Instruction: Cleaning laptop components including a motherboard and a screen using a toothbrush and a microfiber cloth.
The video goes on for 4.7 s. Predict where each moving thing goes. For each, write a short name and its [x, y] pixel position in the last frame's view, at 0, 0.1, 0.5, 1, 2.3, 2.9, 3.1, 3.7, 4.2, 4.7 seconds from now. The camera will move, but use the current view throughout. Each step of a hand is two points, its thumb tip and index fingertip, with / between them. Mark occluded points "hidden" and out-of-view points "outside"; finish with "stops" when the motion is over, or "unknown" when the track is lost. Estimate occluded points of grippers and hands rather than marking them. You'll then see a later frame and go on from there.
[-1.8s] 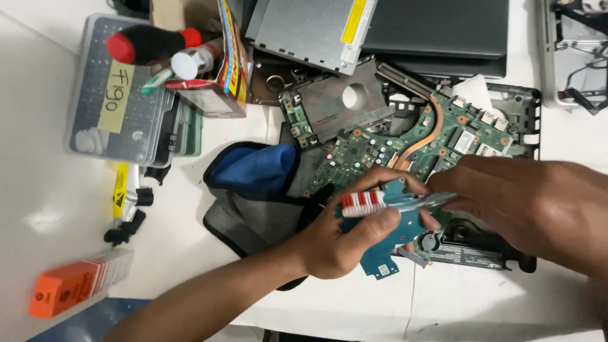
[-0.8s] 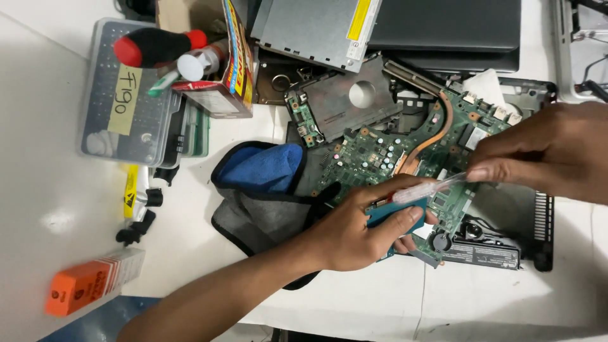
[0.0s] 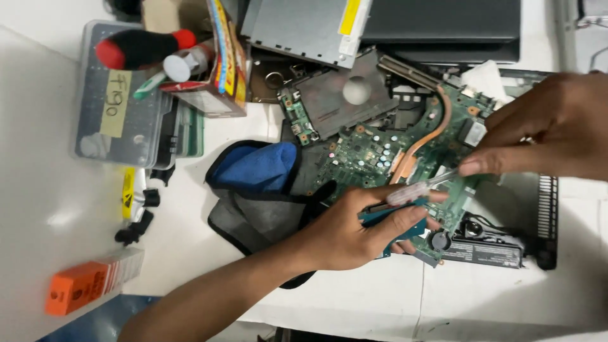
clear toothbrush with red and white bristles: [450, 175] [432, 183] [444, 173] [446, 176] [424, 193] [435, 198] [445, 193] [445, 198] [468, 194] [423, 211]
small blue circuit board: [393, 222] [391, 221] [391, 221] [391, 224] [398, 227] [402, 231] [405, 229] [407, 226] [400, 220] [402, 229]
left hand: [421, 213]/[447, 199] [420, 212]/[446, 201] [416, 205]/[438, 202] [411, 209]/[436, 205] [417, 211]/[438, 208] [423, 218]/[439, 209] [424, 218]/[440, 210] [427, 225]/[442, 213] [422, 222]/[441, 212] [418, 229]/[435, 210]
right hand: [460, 182]/[459, 178] [452, 185]/[448, 181] [455, 183]/[451, 174] [458, 181]/[450, 175] [444, 205]/[445, 198] [451, 214]/[451, 204] [453, 209]/[459, 201] [451, 212]/[456, 199] [476, 214]/[481, 198] [439, 222]/[450, 210]

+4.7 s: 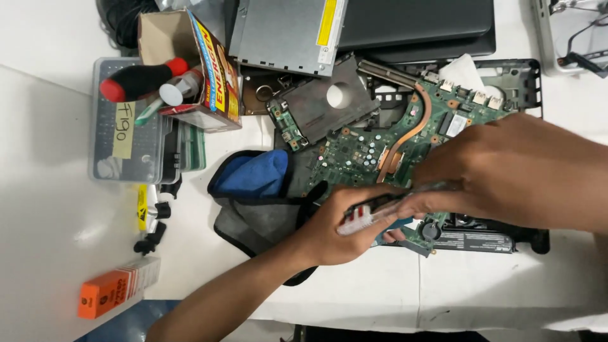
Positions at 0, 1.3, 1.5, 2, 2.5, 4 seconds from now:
clear toothbrush with red and white bristles: [404, 202] [416, 198] [412, 190] [440, 179] [403, 199] [408, 199]
left hand: [398, 220]/[414, 200] [397, 220]/[414, 204] [397, 215]/[414, 201] [394, 207]/[413, 194] [391, 214]/[406, 200] [390, 224]/[409, 199]
right hand: [418, 212]/[431, 199] [430, 212]/[440, 195] [422, 208]/[431, 193] [444, 196]/[443, 178] [414, 204]/[435, 193] [424, 215]/[445, 192]

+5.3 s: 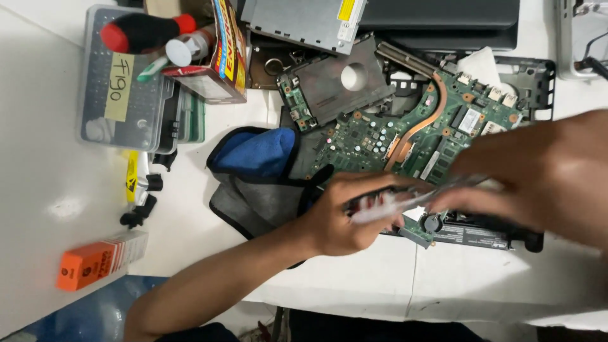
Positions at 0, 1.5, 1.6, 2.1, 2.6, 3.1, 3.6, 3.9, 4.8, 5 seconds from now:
clear toothbrush with red and white bristles: [424, 198] [426, 205] [432, 203] [439, 186] [461, 183] [424, 187] [500, 98] [396, 186] [540, 293] [552, 298]
small blue circuit board: [378, 201] [383, 211] [382, 215] [379, 207] [379, 205] [378, 201] [380, 193] [377, 184] [382, 189] [382, 192]
left hand: [404, 215]/[422, 189] [408, 216]/[428, 184] [412, 214]/[429, 183] [408, 206]/[426, 175] [413, 205]/[426, 172] [408, 198]/[427, 174] [408, 190]/[421, 173] [407, 179]/[417, 165] [409, 191]/[425, 165] [412, 190]/[428, 168]
right hand: [440, 216]/[447, 196] [433, 221]/[455, 186] [442, 223]/[458, 186] [451, 203]/[465, 173] [465, 205]/[486, 176] [442, 195]/[461, 173] [514, 107]/[544, 115] [490, 209]/[499, 221] [517, 292]/[455, 269] [544, 277]/[459, 266]

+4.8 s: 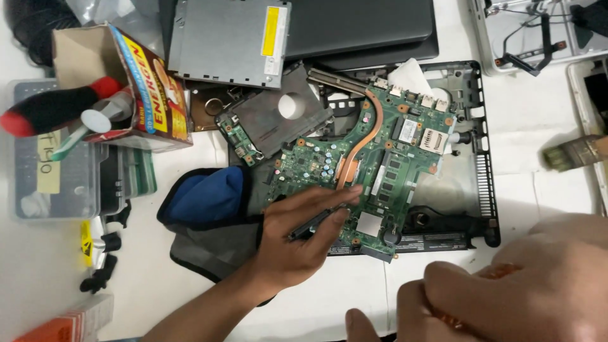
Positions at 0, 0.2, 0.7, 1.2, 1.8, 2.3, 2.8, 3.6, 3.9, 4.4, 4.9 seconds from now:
clear toothbrush with red and white bristles: [454, 321] [463, 326] [363, 208] [376, 195] [391, 176] [382, 182] [396, 175] [444, 109] [421, 134] [423, 141] [419, 143]
small blue circuit board: [315, 222] [318, 225] [311, 213] [314, 211] [327, 213] [327, 210] [324, 210] [306, 180] [285, 207] [307, 214] [329, 215]
left hand: [343, 220]/[353, 192] [346, 218]/[358, 194] [332, 215]/[346, 208] [336, 216]/[352, 189] [349, 229]/[360, 175] [334, 235]/[359, 174] [330, 235]/[351, 167] [308, 188]/[305, 152] [261, 172]/[307, 158] [281, 173]/[330, 158] [321, 193]/[337, 162]
right hand: [434, 323]/[379, 305] [453, 305]/[383, 300] [398, 214]/[368, 187] [408, 195]/[383, 178] [410, 164]/[388, 149] [401, 171]/[380, 168] [417, 160]/[393, 154] [487, 100]/[466, 86] [450, 131]/[443, 117] [455, 137]/[446, 116] [457, 145]/[436, 117]

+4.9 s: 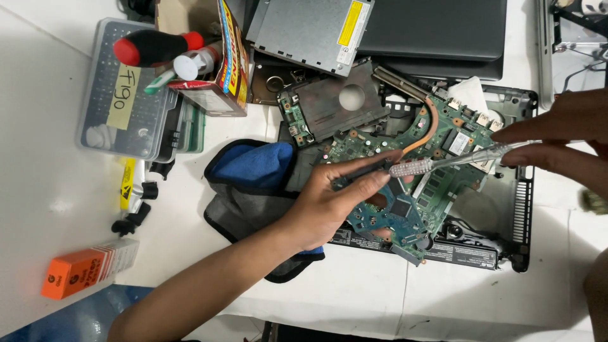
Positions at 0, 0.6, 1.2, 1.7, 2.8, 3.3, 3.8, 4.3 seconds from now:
clear toothbrush with red and white bristles: [470, 158] [467, 159] [450, 166] [434, 176] [416, 183] [434, 176] [481, 152] [434, 171]
small blue circuit board: [384, 202] [396, 204] [402, 202] [402, 201] [400, 196] [403, 199] [407, 198] [402, 200]
left hand: [384, 179]/[400, 155] [394, 204]/[413, 157] [397, 208]/[413, 152] [397, 214]/[416, 153] [396, 211]/[410, 148] [397, 212]/[416, 154] [398, 211]/[417, 153] [394, 215]/[413, 156]
right hand: [510, 165]/[492, 136] [508, 158]/[485, 135] [480, 167]/[461, 144] [462, 172]/[445, 154] [433, 176]/[423, 164] [465, 171]/[448, 151] [517, 150]/[493, 126] [468, 170]/[449, 148]

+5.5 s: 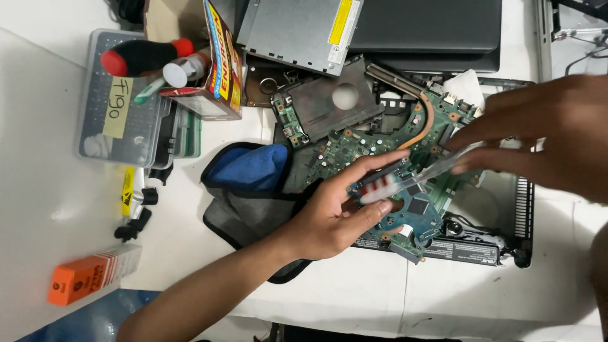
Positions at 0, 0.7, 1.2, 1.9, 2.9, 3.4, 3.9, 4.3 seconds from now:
clear toothbrush with red and white bristles: [429, 172] [438, 169] [436, 168] [442, 165] [440, 179] [479, 151] [454, 170] [438, 180]
left hand: [390, 205]/[406, 156] [388, 206]/[407, 156] [389, 204]/[406, 155] [389, 204]/[406, 154] [395, 219]/[414, 161] [394, 217]/[412, 155] [396, 226]/[417, 163] [394, 223]/[413, 163]
right hand: [459, 167]/[444, 149] [469, 161]/[455, 145] [470, 160]/[458, 144] [477, 158]/[462, 141] [476, 170]/[452, 150] [516, 148]/[487, 125] [486, 176]/[463, 151] [472, 179]/[453, 158]

